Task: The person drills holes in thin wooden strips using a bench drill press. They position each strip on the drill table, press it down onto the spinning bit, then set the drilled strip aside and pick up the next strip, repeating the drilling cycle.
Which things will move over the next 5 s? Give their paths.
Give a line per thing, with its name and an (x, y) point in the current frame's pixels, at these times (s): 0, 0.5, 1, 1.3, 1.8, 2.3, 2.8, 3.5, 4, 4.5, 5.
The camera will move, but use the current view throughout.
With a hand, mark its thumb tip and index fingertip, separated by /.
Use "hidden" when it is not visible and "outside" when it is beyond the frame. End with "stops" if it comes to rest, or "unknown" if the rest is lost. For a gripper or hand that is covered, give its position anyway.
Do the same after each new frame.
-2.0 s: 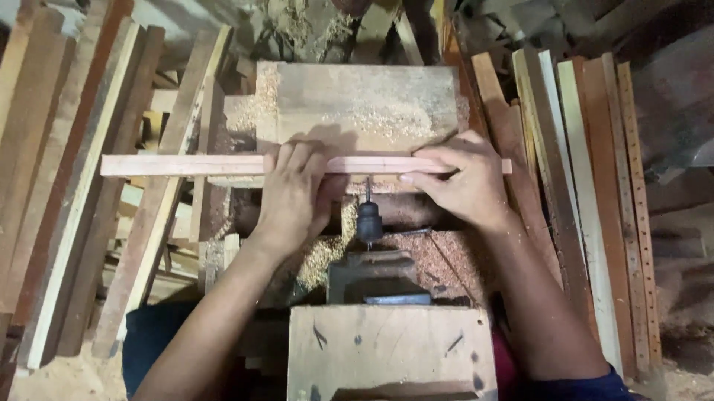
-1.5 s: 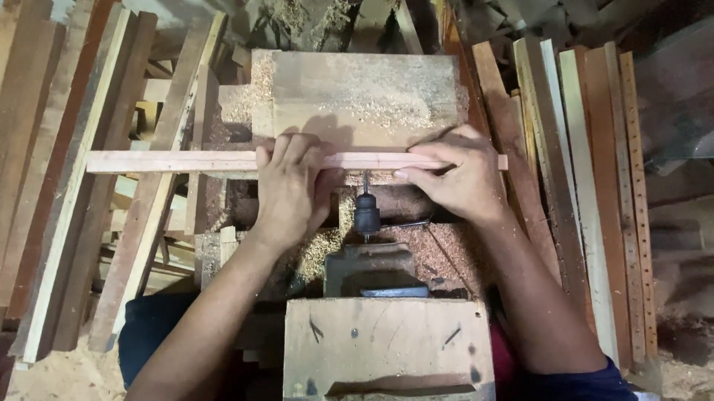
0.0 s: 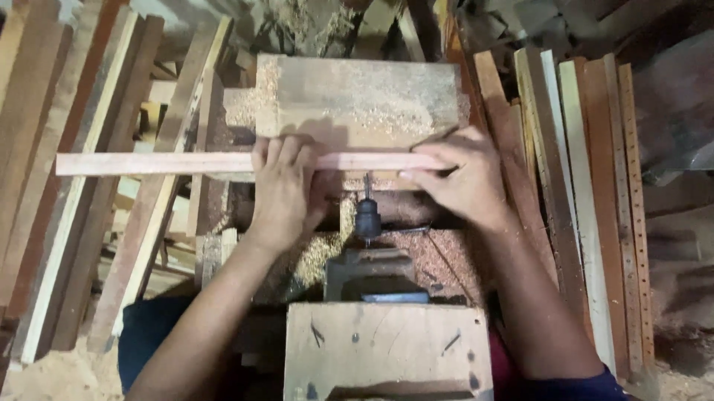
pale pink wooden strip: (269, 163) (258, 166) (251, 169) (244, 168) (241, 170) (228, 163) (224, 166) (206, 166) (205, 170) (187, 167) (189, 170)
left hand: (328, 177)/(322, 160) (341, 177)/(335, 162) (325, 178)/(325, 166) (340, 177)/(333, 161) (341, 177)/(332, 170) (345, 177)/(339, 157) (344, 175)/(338, 159) (342, 176)/(335, 162) (345, 174)/(338, 161) (327, 181)/(321, 163) (346, 177)/(339, 161)
right hand: (405, 175)/(411, 153) (396, 175)/(403, 154) (401, 173)/(406, 150) (398, 176)/(405, 153) (393, 178)/(401, 159) (392, 175)/(397, 153) (391, 175)/(397, 154) (390, 175)/(392, 157) (389, 177)/(391, 157) stops

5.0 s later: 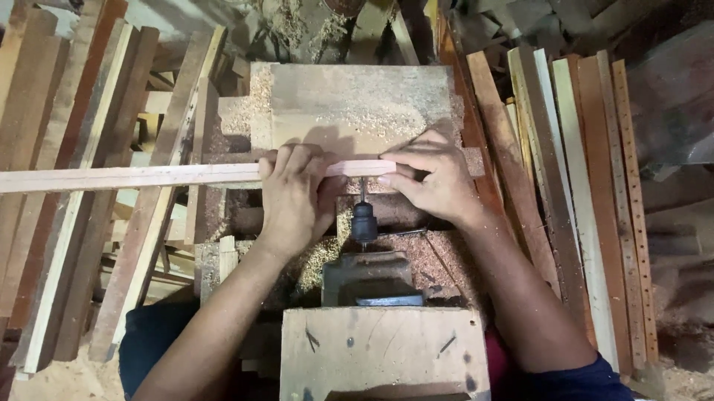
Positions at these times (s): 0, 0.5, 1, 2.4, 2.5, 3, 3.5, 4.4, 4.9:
pale pink wooden strip: (185, 175) (180, 182) (172, 176) (219, 170) (234, 169) (413, 152) (625, 179) (615, 209) (615, 209)
left hand: (342, 180)/(335, 164) (337, 185)/(331, 170) (344, 179)/(335, 162) (256, 182)/(250, 152) (249, 185)/(252, 164) (461, 207)/(468, 188) (668, 209)/(661, 205) (370, 229)/(376, 178) (50, 289)/(5, 292)
right hand: (384, 179)/(382, 157) (387, 182)/(387, 163) (376, 176)/(375, 157) (428, 173)/(428, 152) (445, 183)/(450, 157) (573, 299)/(587, 273) (664, 314)/(686, 302) (478, 276)/(506, 242) (130, 289)/(61, 258)

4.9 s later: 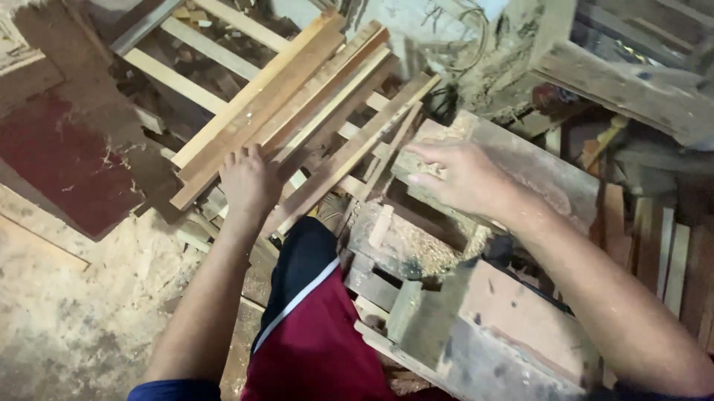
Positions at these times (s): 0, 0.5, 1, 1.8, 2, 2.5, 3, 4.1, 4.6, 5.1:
reddish-brown wooden strip: (312, 102) (296, 109) (368, 76) (529, 211) (566, 234) (620, 261) (641, 266) (629, 268) (620, 264) (608, 253)
left hand: (278, 167)/(258, 153) (264, 161)/(253, 160) (354, 193)/(350, 186) (428, 152)/(425, 138) (455, 179)/(463, 164) (510, 209)/(517, 197) (523, 212)/(529, 202) (508, 211)/(517, 204) (499, 212)/(509, 205) (490, 205)/(508, 192)
right hand: (413, 180)/(400, 145) (345, 163)/(339, 140) (343, 116)/(342, 114) (589, 241)/(588, 218) (597, 250)/(596, 226) (558, 231)/(572, 212) (565, 232)/(582, 217) (553, 227)/(568, 213) (553, 225)/(568, 213) (566, 229)/(584, 215)

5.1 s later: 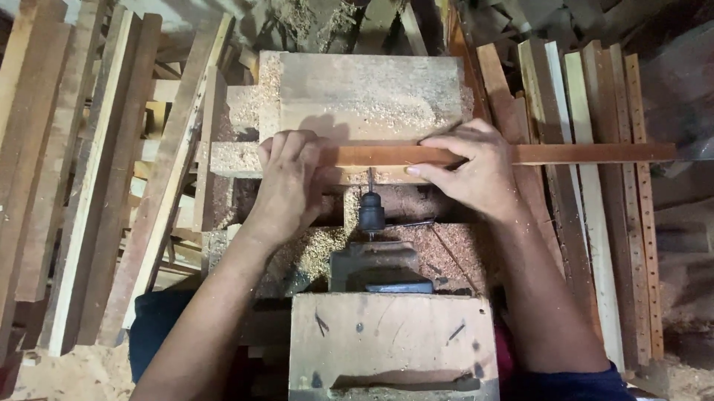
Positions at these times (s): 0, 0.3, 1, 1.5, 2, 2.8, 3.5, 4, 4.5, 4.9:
reddish-brown wooden strip: (491, 155) (488, 161) (476, 158) (467, 149) (460, 154) (446, 156) (428, 152) (425, 154) (408, 153) (409, 160)
left hand: (320, 183)/(329, 159) (325, 180)/(330, 169) (339, 173)/(330, 154) (320, 190)/(314, 155) (335, 176)/(333, 156) (348, 170)/(337, 152) (326, 171)/(315, 153) (327, 175)/(315, 161) (345, 168)/(331, 150) (344, 173)/(333, 155)
right hand: (414, 171)/(423, 146) (410, 174)/(419, 149) (399, 168)/(407, 149) (411, 165)/(417, 141) (408, 168)/(415, 146) (391, 170)/(400, 149) (415, 166)/(424, 141) (413, 167)/(423, 146) (400, 166)/(409, 146) (397, 170)/(408, 150)

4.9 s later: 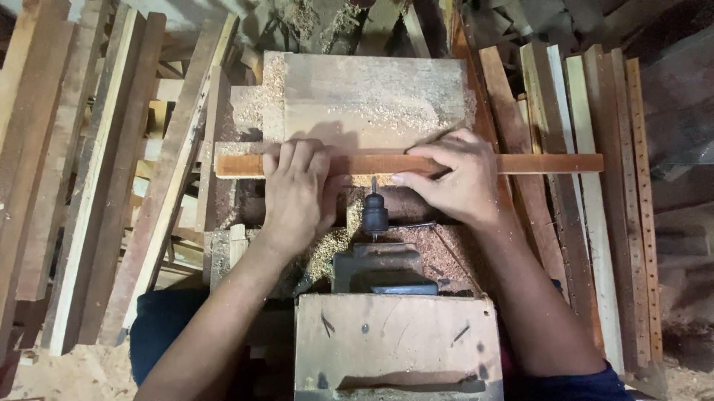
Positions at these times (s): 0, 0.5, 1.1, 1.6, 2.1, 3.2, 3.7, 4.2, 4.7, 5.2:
reddish-brown wooden strip: (409, 165) (390, 160) (388, 165) (370, 161) (365, 152) (330, 159) (329, 164) (308, 161) (302, 167) (288, 158)
left hand: (344, 177)/(334, 160) (321, 176)/(309, 157) (321, 177)/(317, 168) (343, 178)/(328, 157) (321, 208)/(319, 158) (345, 177)/(337, 153) (343, 175)/(338, 161) (327, 181)/(316, 158) (324, 183)/(314, 163) (342, 172)/(335, 151)
right hand: (398, 175)/(408, 156) (418, 173)/(429, 150) (416, 178)/(429, 156) (399, 174)/(413, 153) (410, 168)/(420, 143) (401, 173)/(412, 152) (394, 178)/(409, 158) (420, 171)/(429, 149) (418, 179)/(430, 157) (400, 167)/(409, 147)

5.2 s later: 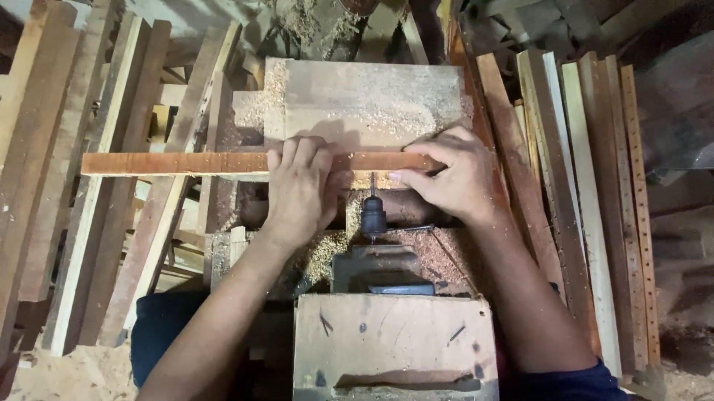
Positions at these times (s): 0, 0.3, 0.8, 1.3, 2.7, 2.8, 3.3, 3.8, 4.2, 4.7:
reddish-brown wooden strip: (290, 163) (289, 168) (273, 163) (272, 167) (243, 167) (240, 163) (233, 166) (224, 162) (218, 165) (207, 160)
left hand: (344, 177)/(336, 156) (346, 179)/(341, 159) (325, 206)/(332, 163) (347, 179)/(341, 161) (326, 199)/(330, 164) (345, 181)/(344, 161) (341, 180)/(337, 164) (332, 187)/(332, 168) (344, 177)/(343, 159) (330, 182)/(331, 157)

